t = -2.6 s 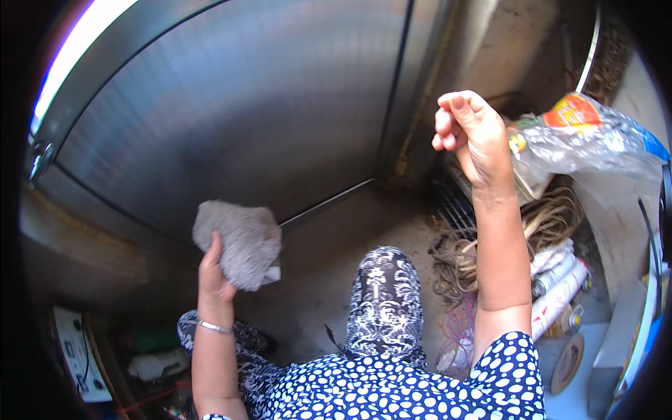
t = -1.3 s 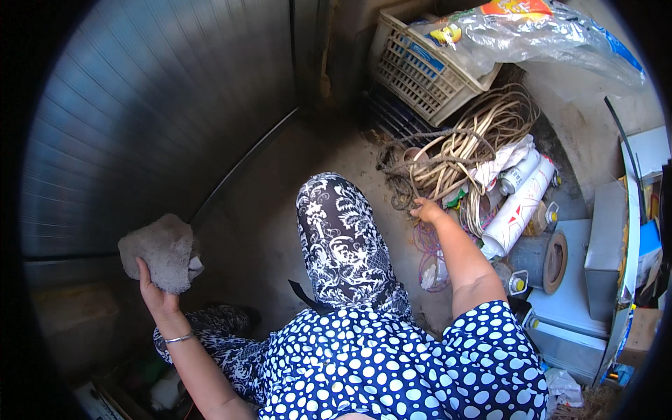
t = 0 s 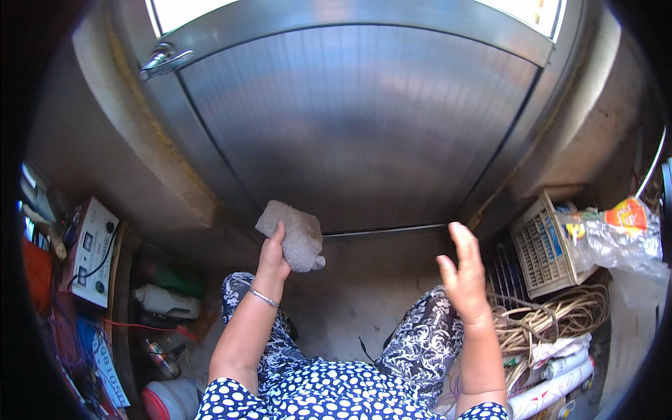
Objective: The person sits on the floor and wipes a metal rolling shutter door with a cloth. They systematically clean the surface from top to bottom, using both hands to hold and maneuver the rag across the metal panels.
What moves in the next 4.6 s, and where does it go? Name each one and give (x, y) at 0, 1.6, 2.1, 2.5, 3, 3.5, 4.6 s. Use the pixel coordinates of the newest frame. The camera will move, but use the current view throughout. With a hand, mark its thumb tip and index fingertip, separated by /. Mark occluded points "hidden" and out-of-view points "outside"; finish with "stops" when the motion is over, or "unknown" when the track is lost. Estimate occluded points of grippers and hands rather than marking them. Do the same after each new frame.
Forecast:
gray cleaning cloth: (294, 234) (487, 63) (437, 72) (278, 70) (212, 99) (358, 109) (302, 82)
left hand: (280, 221)/(293, 219) (481, 82)/(499, 71) (431, 87)/(458, 79) (278, 92)/(289, 67) (251, 90)/(224, 80) (360, 127)/(370, 115) (297, 107)/(314, 83)
right hand: (444, 259)/(455, 224) (371, 275)/(374, 262) (378, 270)/(379, 255) (377, 270)/(377, 255) (369, 277)/(369, 262) (375, 276)/(376, 260) (375, 280)/(377, 265)

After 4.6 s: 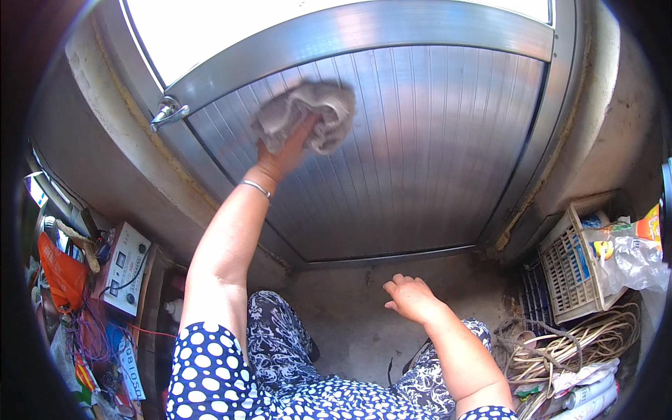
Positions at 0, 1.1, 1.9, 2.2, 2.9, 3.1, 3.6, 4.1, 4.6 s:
gray cleaning cloth: (306, 117) (262, 123) (238, 116) (265, 170) (248, 162) (258, 183) (257, 156) (328, 79) (374, 159)
left hand: (304, 140)/(317, 116) (260, 148)/(270, 127) (239, 143)/(243, 118) (259, 191)/(269, 170) (259, 183)/(245, 159) (266, 198)/(255, 173) (271, 174)/(265, 152) (321, 108)/(343, 84) (362, 168)/(384, 162)

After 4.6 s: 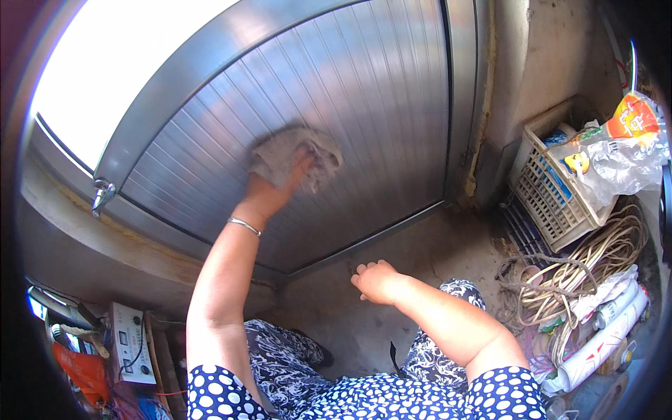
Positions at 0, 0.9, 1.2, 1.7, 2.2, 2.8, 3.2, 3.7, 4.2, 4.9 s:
gray cleaning cloth: (297, 157) (304, 86) (316, 105) (330, 45) (353, 84) (387, 96) (412, 37) (399, 170) (317, 72) (362, 185)
left hand: (288, 171)/(308, 157) (299, 113)/(317, 89) (308, 133)/(328, 105) (321, 73)/(349, 45) (345, 99)/(373, 81) (391, 104)/(407, 87) (413, 56)/(426, 38) (412, 165)/(415, 160) (312, 96)/(330, 67) (364, 192)/(370, 180)
right hand: (364, 299)/(360, 283) (366, 297)/(362, 282) (367, 299)/(363, 285) (371, 298)/(368, 285) (375, 295)/(369, 285) (377, 297)/(371, 286) (378, 293)/(372, 287) (378, 298)/(372, 291) (373, 297)/(372, 283) (375, 296)/(374, 283)

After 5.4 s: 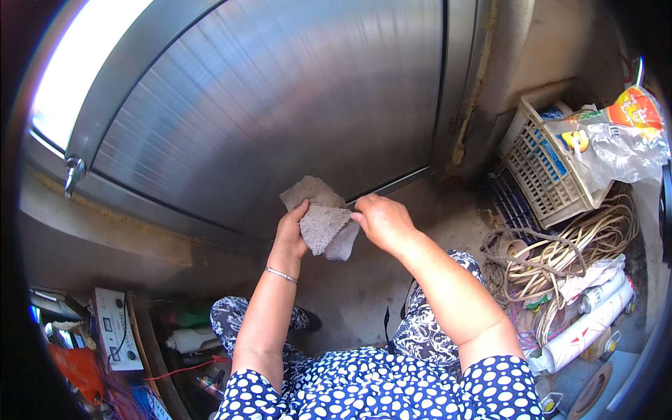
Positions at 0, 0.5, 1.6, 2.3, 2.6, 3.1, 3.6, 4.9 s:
gray cleaning cloth: (320, 218) (323, 228) (323, 207) (398, 3) (418, 38) (423, 156) (416, 175) (390, 163)
left hand: (306, 201)/(320, 199) (318, 214)/(319, 201) (287, 199)/(296, 192) (235, 194)/(219, 192) (227, 200)/(211, 200) (229, 204)/(206, 201) (229, 205)/(207, 205) (218, 217)/(210, 215)
right hand: (351, 220)/(360, 210) (310, 246)/(321, 202) (330, 209)/(333, 178) (394, 12)/outside (415, 48)/(437, 24) (416, 156)/(434, 152) (408, 173)/(418, 173) (381, 163)/(407, 158)

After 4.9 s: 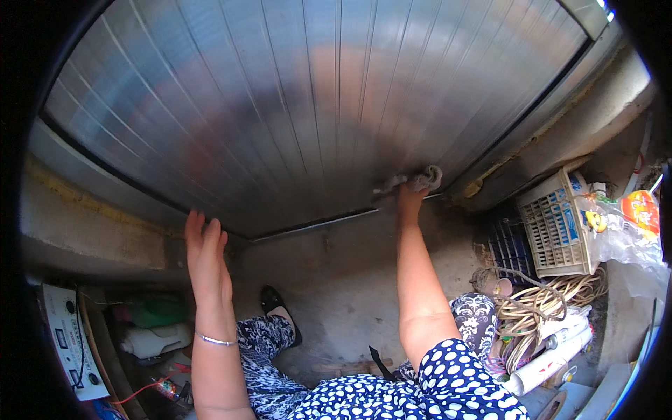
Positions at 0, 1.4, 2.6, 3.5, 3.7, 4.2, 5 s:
gray cleaning cloth: (413, 183) (458, 64) (375, 200) (332, 155) (342, 201) (335, 229) (209, 39)
left hand: (214, 218)/(196, 208) (201, 217)/(192, 210) (207, 222)/(198, 213) (203, 214)/(196, 207) (203, 218)/(195, 211) (206, 221)/(198, 212) (191, 213)/(185, 212)
right hand: (405, 180)/(429, 181) (441, 54)/(493, 48) (365, 199)/(382, 189) (363, 168)/(340, 163) (356, 209)/(347, 207) (344, 237)/(337, 220) (268, 44)/(213, 42)

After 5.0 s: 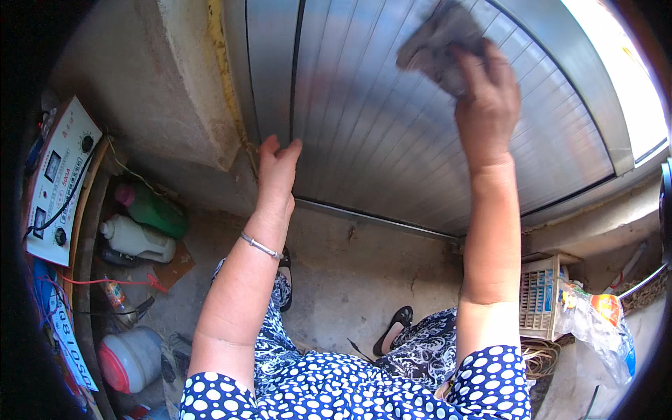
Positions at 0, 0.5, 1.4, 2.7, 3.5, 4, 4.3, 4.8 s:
gray cleaning cloth: (444, 49) (354, 182) (357, 179) (356, 209) (375, 14) (323, 108) (319, 175) (342, 112)
left hand: (296, 139)/(274, 136) (304, 143)/(283, 136) (300, 144)/(281, 137) (293, 148)/(277, 138) (283, 136)/(264, 135) (277, 138)/(261, 136) (283, 138)/(265, 134) (284, 136)/(265, 134)
right hand: (469, 83)/(451, 57) (356, 195)/(347, 183) (364, 195)/(354, 181) (341, 219)/(331, 206) (413, 37)/outside (336, 131)/(320, 118) (322, 185)/(313, 172) (360, 137)/(348, 120)

